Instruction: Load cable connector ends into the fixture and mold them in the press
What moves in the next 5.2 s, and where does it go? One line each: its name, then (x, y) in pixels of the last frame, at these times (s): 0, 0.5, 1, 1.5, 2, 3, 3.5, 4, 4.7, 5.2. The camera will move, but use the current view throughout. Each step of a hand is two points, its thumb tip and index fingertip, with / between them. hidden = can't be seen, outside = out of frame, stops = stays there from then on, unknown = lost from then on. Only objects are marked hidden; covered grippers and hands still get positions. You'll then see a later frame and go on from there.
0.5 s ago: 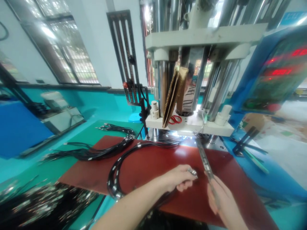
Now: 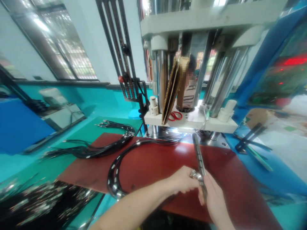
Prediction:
black cable bunch with metal connectors: (170, 199) (169, 200) (172, 197) (173, 195) (176, 196) (177, 198) (176, 199) (175, 194) (170, 188) (168, 187)
long metal fixture bar: (200, 165) (197, 164) (198, 165) (196, 163) (194, 164) (194, 162) (194, 163) (190, 162) stops
left hand: (200, 185)/(196, 186) (198, 183)/(197, 185) (199, 182)/(195, 180) (197, 180)/(193, 178) (196, 174)/(194, 177) (194, 173)/(191, 176) (190, 164)/(186, 165) (192, 169)/(188, 170) (191, 166)/(189, 166) (188, 164)/(186, 164)
right hand: (205, 174)/(199, 171) (203, 174)/(198, 167) (204, 174)/(198, 169) (202, 174)/(197, 168) (201, 174)/(196, 168) (199, 173)/(198, 165) (202, 174)/(198, 166) (199, 174)/(194, 165) (200, 174)/(195, 165) (198, 177)/(195, 166)

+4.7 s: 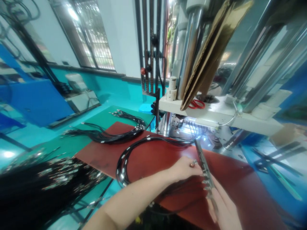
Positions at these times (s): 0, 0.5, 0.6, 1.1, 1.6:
black cable bunch with metal connectors: (177, 190) (176, 189) (175, 189) (173, 186) (172, 186)
long metal fixture bar: (206, 171) (203, 171) (202, 170) (201, 170) (198, 168)
left hand: (203, 173)/(201, 173) (200, 171)/(197, 170) (199, 170)/(196, 170) (192, 158)/(187, 157) (193, 162)/(189, 163)
right hand: (216, 186)/(207, 173) (211, 188)/(206, 174) (209, 188)/(206, 174) (210, 187)/(205, 174) (206, 188)/(203, 174)

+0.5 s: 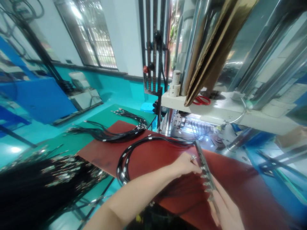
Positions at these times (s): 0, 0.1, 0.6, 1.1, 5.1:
black cable bunch with metal connectors: (177, 190) (175, 189) (169, 189) (167, 186) hidden
long metal fixture bar: (206, 172) (204, 171) (200, 173) (195, 168) hidden
black cable bunch with white labels: (124, 160) (124, 160) (124, 160) (124, 160) (139, 143)
left hand: (203, 172)/(200, 172) (202, 172)/(199, 171) (194, 159)/(190, 158) (196, 163)/(191, 164) (213, 164)/(219, 174)
right hand: (214, 190)/(209, 176) (212, 190)/(209, 175) (213, 189)/(208, 175) (209, 191)/(206, 176) (238, 143)/(235, 143)

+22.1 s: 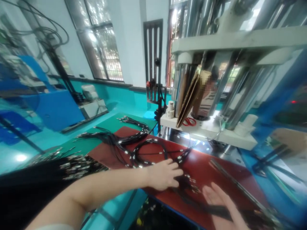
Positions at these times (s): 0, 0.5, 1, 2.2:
black cable bunch with metal tips: (185, 188) (206, 203) (211, 194) (208, 195)
left hand: (174, 188)/(177, 186) (210, 214)/(204, 213) (214, 201)/(211, 200) (232, 200)/(229, 201)
right hand: (223, 199)/(211, 185) (230, 186)/(224, 171) (247, 190)/(241, 180) (232, 188)/(229, 193)

